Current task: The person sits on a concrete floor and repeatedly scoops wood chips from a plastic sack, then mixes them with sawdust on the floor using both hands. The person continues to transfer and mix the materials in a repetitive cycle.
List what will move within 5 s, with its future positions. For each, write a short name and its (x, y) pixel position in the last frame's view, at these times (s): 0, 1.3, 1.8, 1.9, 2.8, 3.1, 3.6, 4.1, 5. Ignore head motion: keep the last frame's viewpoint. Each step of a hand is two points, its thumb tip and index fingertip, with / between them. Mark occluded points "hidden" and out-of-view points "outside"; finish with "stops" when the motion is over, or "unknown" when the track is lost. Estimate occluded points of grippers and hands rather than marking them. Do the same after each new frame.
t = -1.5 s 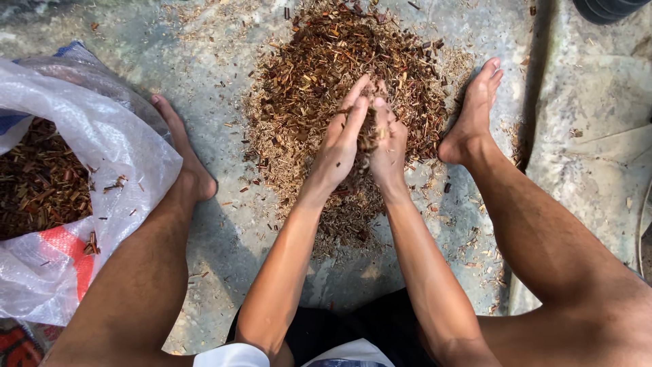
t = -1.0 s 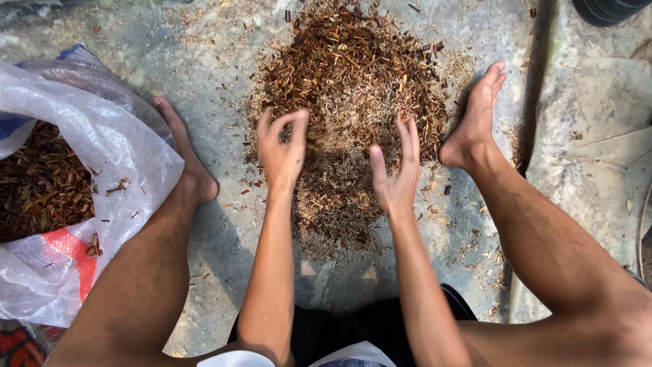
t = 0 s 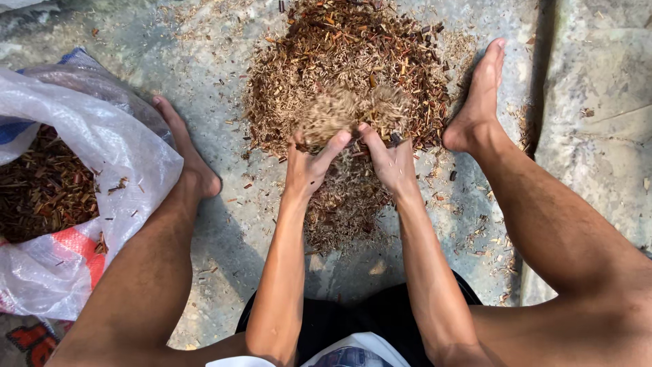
left hand: (342, 140)/(339, 135) (314, 169)/(293, 161) (319, 151)/(310, 159) (325, 142)/(316, 136) (283, 191)/(267, 189) (331, 202)/(307, 192) (328, 121)/(319, 118) (293, 134)/(260, 139) (310, 160)/(292, 149)
right hand: (364, 135)/(362, 142) (396, 147)/(407, 149) (373, 143)/(375, 145) (378, 130)/(376, 146) (348, 245)/(391, 182) (358, 245)/(362, 195) (368, 156)/(362, 108) (414, 76)/(444, 54) (490, 35)/(495, 54)

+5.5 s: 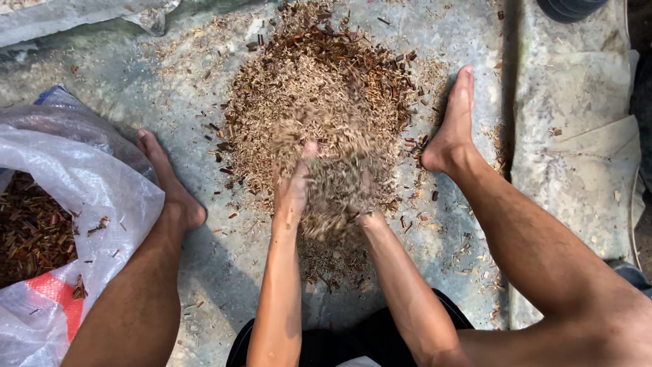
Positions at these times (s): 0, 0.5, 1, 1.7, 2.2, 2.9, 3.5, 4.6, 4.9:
pile of wood chips and sawdust: (321, 145) (318, 140) (308, 138) (316, 138) (314, 142) (313, 138) (313, 141) (322, 143) (321, 152)
left hand: (313, 156)/(312, 148) (341, 139)/(312, 102) (294, 129)/(250, 120) (291, 140)/(295, 158) (332, 166)/(338, 140) (337, 117)/(328, 76) (287, 155)/(255, 151) (310, 144)/(308, 120) (319, 117)/(292, 85)
right hand: (473, 66)/(471, 77) (460, 61)/(466, 76) (367, 80)/(375, 69) (459, 59)/(458, 69) (410, 74)/(455, 81) (464, 69)/(463, 77) (461, 66)/(459, 78) (340, 144)/(348, 118) (337, 158)/(340, 136)

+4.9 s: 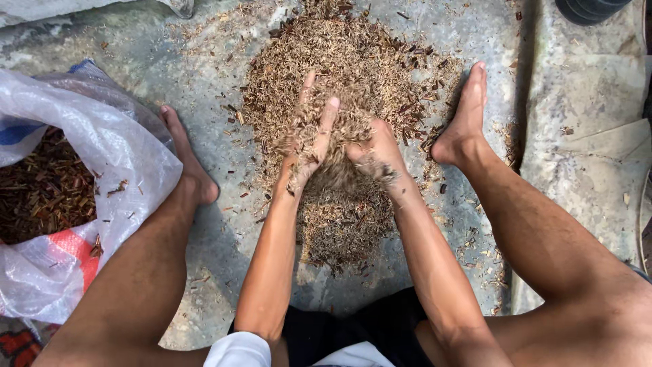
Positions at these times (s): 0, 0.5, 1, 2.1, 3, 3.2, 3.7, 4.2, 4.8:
pile of wood chips and sawdust: (336, 135) (325, 136) (326, 127) (322, 127) (328, 141) (333, 134) (341, 144) (331, 138) (326, 133)
left hand: (338, 96)/(313, 67) (262, 169)/(250, 164) (302, 204)/(293, 202) (260, 78)/(236, 75) (299, 84)/(294, 81) (302, 102)/(314, 81) (356, 78)/(316, 76) (321, 98)/(305, 121) (323, 51)/(291, 40)
right hand: (351, 143)/(356, 123) (367, 217)/(375, 146) (482, 55)/(459, 75) (393, 70)/(407, 54) (374, 86)/(357, 95) (370, 86)/(354, 92) (368, 96)/(362, 87) (365, 152)/(367, 138) (379, 58)/(381, 55)

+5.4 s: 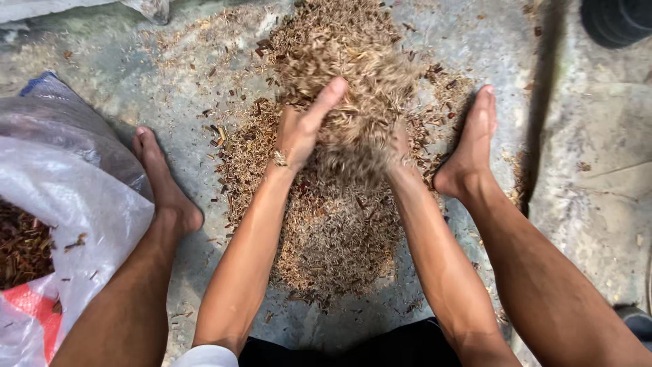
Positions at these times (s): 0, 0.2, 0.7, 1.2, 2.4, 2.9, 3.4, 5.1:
pile of wood chips and sawdust: (332, 153) (337, 156) (334, 177) (326, 167) hidden (338, 169) (344, 185) (327, 155)
left hand: (334, 92)/(324, 111) (366, 119)/(340, 116) (327, 111)/(271, 116) (322, 140)/(301, 121) unknown
right hand: (378, 113)/(368, 113) (372, 120)/(364, 119) (349, 160)/(355, 136) (327, 223)/(316, 169) unknown

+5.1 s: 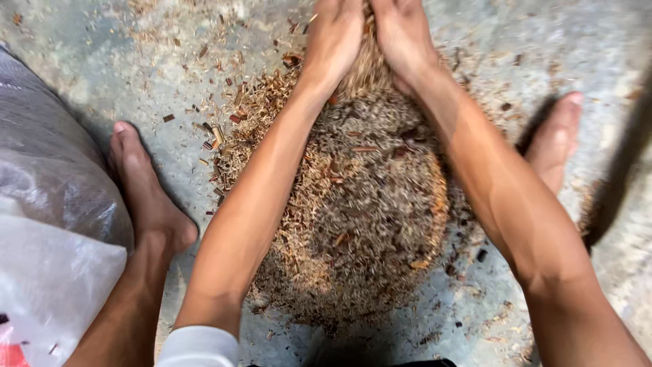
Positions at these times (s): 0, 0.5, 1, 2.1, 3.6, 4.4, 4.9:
pile of wood chips and sawdust: (344, 178) (354, 212) (340, 219) (364, 254) (349, 208) (370, 250) (360, 209)
left hand: outside (371, 146)/(314, 102) (371, 171)/(318, 127) (412, 213)/(377, 198) (330, 213)/(331, 185) (387, 254)/(375, 189) (332, 229)/(329, 198)
right hand: outside (539, 152)/(526, 131) (600, 162)/(579, 144) (379, 212)/(396, 174) (601, 178)/(551, 163) (385, 276)/(403, 216) (363, 338)/(414, 262)

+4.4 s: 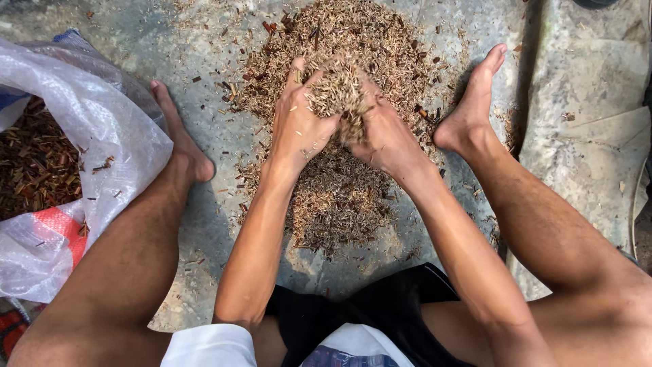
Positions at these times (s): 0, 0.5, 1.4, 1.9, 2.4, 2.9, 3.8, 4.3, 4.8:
pile of wood chips and sawdust: (336, 117) (334, 118) (335, 122) (332, 111) (335, 114) (335, 104) (331, 102) (334, 103) (332, 109)
left hand: (347, 113)/(332, 68) (312, 126)/(308, 107) (282, 162)/(276, 165) (311, 108)/(297, 96) (334, 121)/(291, 76) (296, 151)/(260, 148) (305, 121)/(257, 113) (335, 121)/(317, 65) (298, 80)/(265, 70)
right hand: (351, 142)/(353, 82) (354, 240)/(389, 175) (503, 43)/(493, 62) (494, 35)/(457, 48) (497, 45)/(487, 72) (422, 69)/(412, 55) (480, 30)/(448, 39) (371, 109)/(373, 63) (460, 26)/(438, 37)

